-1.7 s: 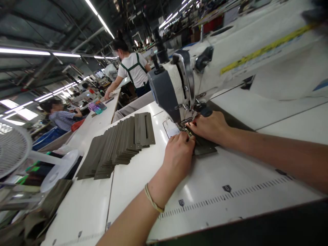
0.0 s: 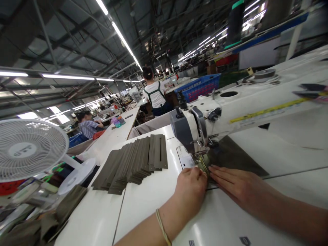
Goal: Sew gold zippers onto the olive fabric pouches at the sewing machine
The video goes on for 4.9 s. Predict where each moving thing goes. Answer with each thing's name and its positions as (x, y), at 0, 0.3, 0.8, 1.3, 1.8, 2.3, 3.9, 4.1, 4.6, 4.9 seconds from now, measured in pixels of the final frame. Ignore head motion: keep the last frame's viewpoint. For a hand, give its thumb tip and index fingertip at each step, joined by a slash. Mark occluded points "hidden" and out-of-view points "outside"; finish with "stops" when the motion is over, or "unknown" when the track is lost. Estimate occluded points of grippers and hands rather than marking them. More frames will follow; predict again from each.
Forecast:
olive fabric pouch with gold zipper and trim: (228, 159) (228, 156) (227, 151) (224, 151) (222, 150) (222, 151) (232, 157) (242, 163) (245, 173) (240, 168)
left hand: (203, 180)/(206, 178) (203, 176)/(205, 176) (198, 169)/(199, 172) (200, 172)/(202, 174) (198, 169)/(200, 172) (198, 169)/(199, 172) (199, 166)/(212, 172) (190, 164)/(202, 175) (283, 224)/(285, 207) (288, 220)/(284, 197)
right hand: (226, 181)/(209, 178) (225, 177)/(209, 174) (220, 168)/(203, 166) (215, 163)/(202, 165) (212, 159)/(202, 164) (211, 160)/(202, 165) (203, 172)/(207, 188) unknown

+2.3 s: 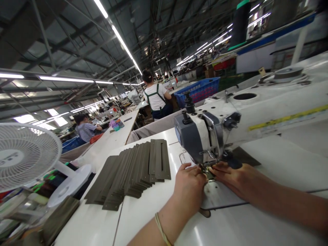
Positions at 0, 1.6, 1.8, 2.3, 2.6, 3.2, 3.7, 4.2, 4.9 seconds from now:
olive fabric pouch with gold zipper and trim: (233, 160) (250, 171) (266, 181) (261, 187) (256, 182) (270, 196) (268, 194) (265, 192) (259, 187)
left hand: (205, 180)/(207, 184) (212, 182)/(224, 187) (201, 180)/(213, 192) outside/(319, 235) outside/(319, 223) (207, 181)/(212, 181) (208, 180)/(213, 180) (206, 176)/(210, 181) (205, 175)/(208, 179)
right hand: (221, 171)/(211, 177) (215, 188)/(221, 207) unknown

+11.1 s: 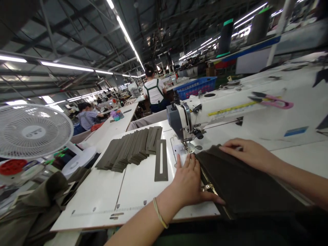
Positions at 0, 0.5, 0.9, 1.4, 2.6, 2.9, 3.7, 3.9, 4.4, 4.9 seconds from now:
olive fabric pouch with gold zipper: (241, 184) (239, 180) (234, 181) (234, 178) (228, 176) (228, 178) (229, 181) (229, 179) (228, 172) (225, 173)
olive slotted zipper trim strip: (161, 159) (161, 159) (161, 159) (161, 159) (176, 185) (179, 187) (206, 181) (206, 180) (201, 176) (197, 177)
left hand: (227, 202)/(200, 159) (226, 203)/(196, 155) (223, 203)/(197, 154) (221, 202)/(201, 160) (180, 224)/(175, 180) (188, 238)/(179, 182) (193, 169)/(197, 162) (194, 168)/(199, 165) (193, 167)/(197, 165) (184, 168)/(194, 160)
right hand: (219, 146)/(220, 151) (221, 139)/(226, 147) (227, 147)/(221, 146) (213, 173)/(202, 159) (207, 169)/(194, 158) (205, 172)/(192, 164) (208, 172)/(194, 161) (209, 171)/(194, 158) (210, 171)/(196, 154) (203, 173)/(194, 155)

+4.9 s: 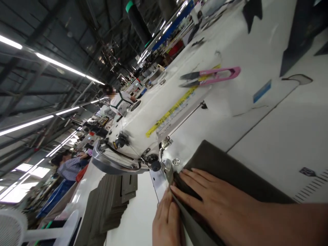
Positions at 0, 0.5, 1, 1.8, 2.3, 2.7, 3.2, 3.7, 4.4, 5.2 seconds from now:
olive fabric pouch with gold zipper: (220, 195) (219, 195) (219, 196) (221, 204) (214, 193) (200, 180) (199, 180) (198, 182) (199, 177) (205, 181)
olive slotted zipper trim strip: (192, 215) (191, 215) (192, 216) (198, 220) (194, 209) (185, 197) (184, 197) (182, 196) (185, 194) (189, 194)
left hand: (171, 211)/(177, 192) (171, 211)/(178, 193) (170, 210)/(178, 193) (187, 206)/(188, 196) (180, 197)/(182, 188) (175, 187)/(178, 180) (170, 188)/(175, 182) (172, 187)/(176, 181) (174, 186)/(177, 181) (174, 188)/(176, 183)
right hand: (194, 213)/(172, 188) (190, 220)/(171, 188) (189, 215)/(172, 187) (204, 210)/(175, 200) (196, 198)/(171, 189) (188, 190)/(163, 184) (193, 190)/(168, 183) (189, 191)/(161, 186) (191, 193)/(164, 186) (188, 184)/(167, 179)

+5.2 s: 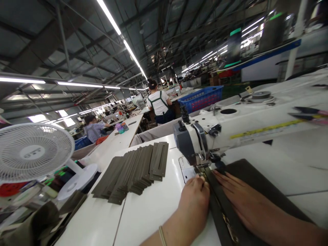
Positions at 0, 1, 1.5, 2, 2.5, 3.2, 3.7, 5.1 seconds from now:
olive fabric pouch with gold zipper: (251, 202) (257, 209) (249, 200) (243, 183) (237, 173) (230, 174) (233, 176) (238, 178)
olive slotted zipper trim strip: (222, 204) (218, 201) (217, 197) (213, 184) (208, 176) (208, 181) (213, 181) (212, 178)
left hand: (206, 190)/(209, 187) (213, 208)/(213, 202) (209, 199)/(211, 196) (207, 191)/(209, 187) (199, 185)/(205, 182) (204, 197)/(206, 188) (206, 196)/(211, 186) (210, 194)/(213, 186)
right hand: (224, 195)/(204, 179) outside (252, 241)/(227, 239) (235, 212)/(217, 214) (222, 195)/(211, 198) (214, 173)/(210, 179) (215, 172)/(215, 176) (211, 167)/(216, 171)

